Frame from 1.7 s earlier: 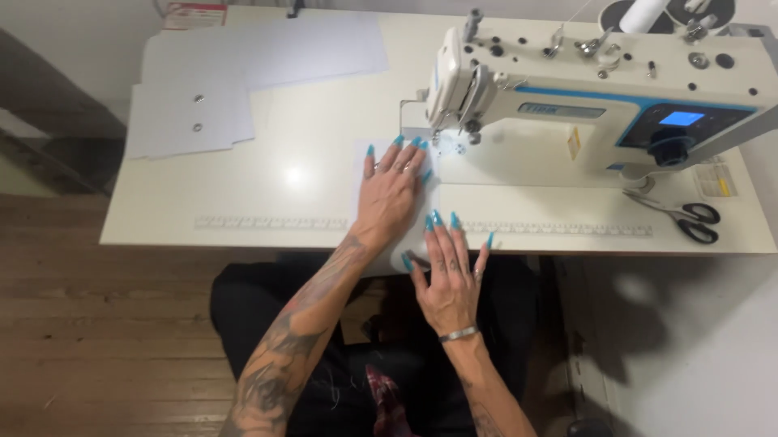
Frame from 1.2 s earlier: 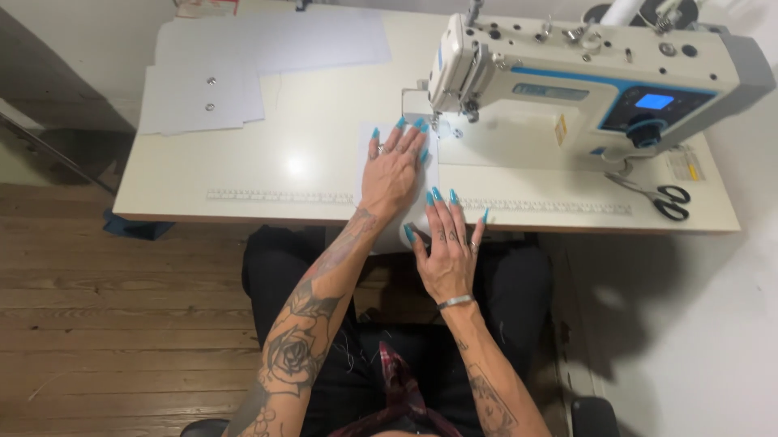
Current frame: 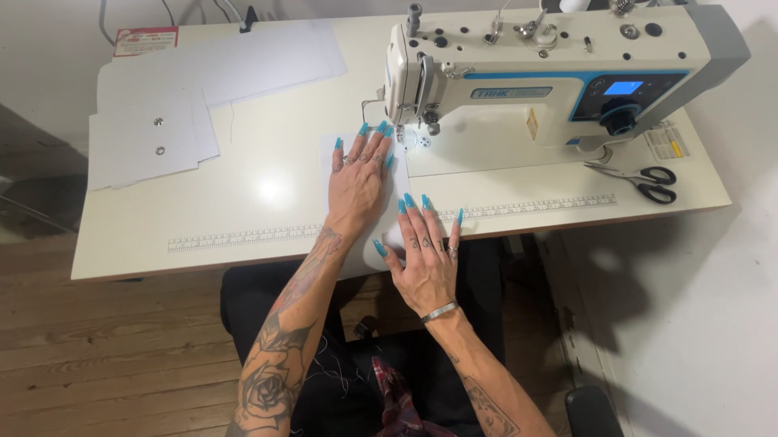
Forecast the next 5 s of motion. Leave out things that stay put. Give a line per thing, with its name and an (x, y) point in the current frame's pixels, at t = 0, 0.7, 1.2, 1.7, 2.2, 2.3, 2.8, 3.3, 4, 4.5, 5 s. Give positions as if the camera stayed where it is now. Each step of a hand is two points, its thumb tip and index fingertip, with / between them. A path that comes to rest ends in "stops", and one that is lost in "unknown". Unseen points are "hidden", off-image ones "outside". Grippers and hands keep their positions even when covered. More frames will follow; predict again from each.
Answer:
white fabric piece with two eyelets: (368, 202) (371, 192) (372, 188) (369, 183) (371, 177) (370, 177) (369, 173) (371, 169) (377, 159) (378, 150) (373, 155)
left hand: (385, 161)/(388, 137) (387, 147)/(390, 124) (388, 137)/(389, 116) (387, 123)/(388, 102) (383, 116)/(384, 96) (382, 114)/(384, 93) (384, 108)/(384, 87) (383, 106)/(384, 86) (379, 98)/(380, 79) (378, 94)/(381, 74) (380, 90)/(384, 72)
right hand: (381, 246)/(400, 213) (384, 229)/(405, 195) (381, 215)/(404, 183) (379, 200)/(403, 170) (380, 184)/(402, 158) (379, 181)/(401, 155) (378, 217)/(402, 181) (381, 222)/(404, 184) (385, 220)/(408, 183) (386, 218)/(409, 180) (565, 153)/(581, 141)

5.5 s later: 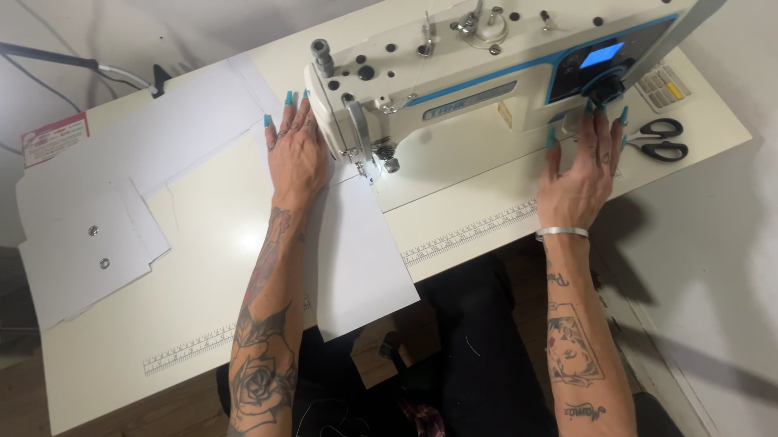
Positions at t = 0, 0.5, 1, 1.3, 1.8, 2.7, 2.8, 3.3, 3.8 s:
white fabric piece with two eyelets: (333, 197) (333, 195) (333, 195) (331, 198) (333, 192) (334, 205) (328, 208) (320, 228) (324, 274)
left hand: (318, 128)/(315, 102) (317, 127)/(315, 100) (318, 130)/(316, 104) (321, 131)/(319, 105) (317, 126)/(314, 100) (330, 173)/(328, 137) (329, 173)/(332, 140) (334, 189)/(333, 156) (369, 272)/(338, 224)
right hand: (554, 146)/(581, 114) (554, 156)/(567, 126) (554, 162)/(560, 132) (555, 160)/(570, 123) (556, 157)/(577, 116) (521, 161)/(498, 145) (506, 168)/(482, 158) (481, 179)/(458, 182) (457, 215)/(447, 202)

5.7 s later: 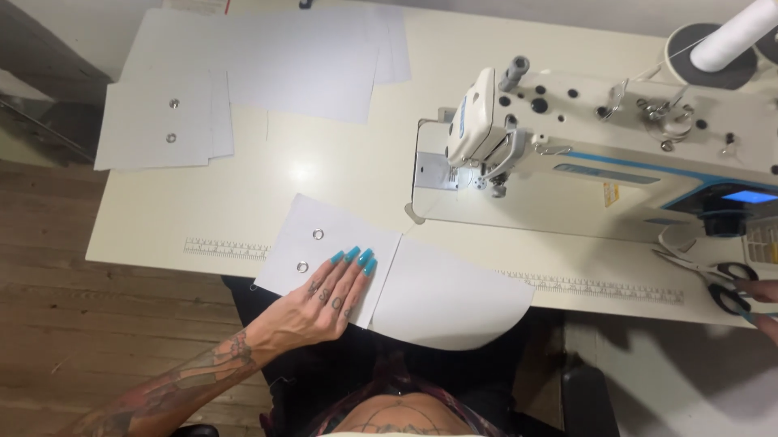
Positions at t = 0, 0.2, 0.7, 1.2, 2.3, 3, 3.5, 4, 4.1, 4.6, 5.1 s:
white fabric piece with two eyelets: (387, 284) (380, 289) (363, 296) (367, 299) (341, 297) (328, 287) (327, 285) (330, 291) (330, 293) (338, 294) (324, 300)
black-handled scissors: (708, 278) (713, 285) (708, 282) (715, 279) (412, 288) (377, 273) (378, 271) (381, 282) (380, 282) (383, 289) (486, 317)
left hand: (353, 294)/(369, 271) (349, 303)/(362, 278) (322, 308)/(343, 289) (327, 308)/(345, 290) (315, 315)/(324, 290) (311, 310)/(318, 291) (311, 308)/(316, 289) (314, 314)/(320, 290) (318, 309)/(320, 292) (321, 315)/(328, 297) (274, 320)/(277, 283)
right hand: (741, 312)/(740, 279) (742, 313)/(738, 294) (732, 324)/(739, 288) (742, 312)/(743, 273) (424, 296)/(465, 298) (401, 291)/(440, 284) (406, 290)/(441, 282) (396, 293)/(431, 298) (388, 290)/(426, 301) (388, 292)/(427, 310) (511, 315)/(508, 321)

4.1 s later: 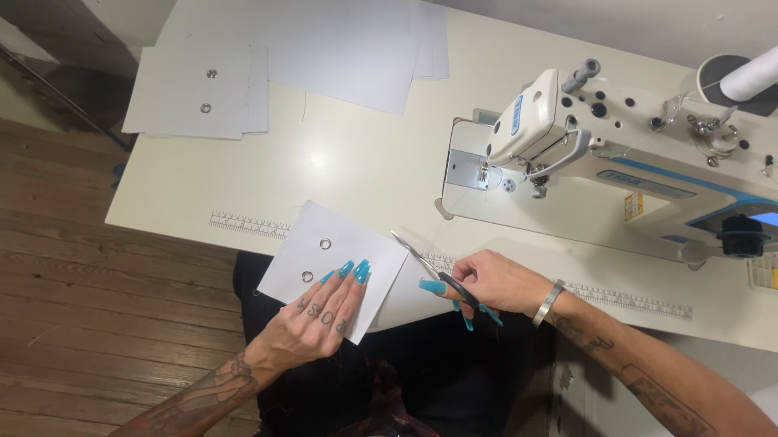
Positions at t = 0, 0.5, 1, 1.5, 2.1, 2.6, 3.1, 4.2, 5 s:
white fabric piece with two eyelets: (374, 284) (380, 286) (375, 289) (311, 231) (306, 214) (303, 206) (299, 213) (291, 247) (292, 249)
black-handled scissors: (441, 274) (443, 280) (553, 293) (502, 368) (441, 354) (431, 360) (413, 357) (377, 386) (379, 388)
left hand: (356, 300)/(361, 283) (357, 306)/(366, 288) (319, 306)/(326, 269) (309, 245)/(317, 241) (308, 233)/(281, 252) (269, 243)/(212, 220) (294, 278)/(266, 277) (313, 346)/(310, 326) (315, 340)/(302, 340)
right hand: (425, 286)/(463, 300) (428, 288)/(464, 308) (558, 318)/(545, 325) (513, 405)/(497, 401) (438, 366)/(447, 396) (427, 371)/(440, 400) (404, 366)/(419, 385) (382, 422)/(366, 410) (369, 419)/(374, 419)

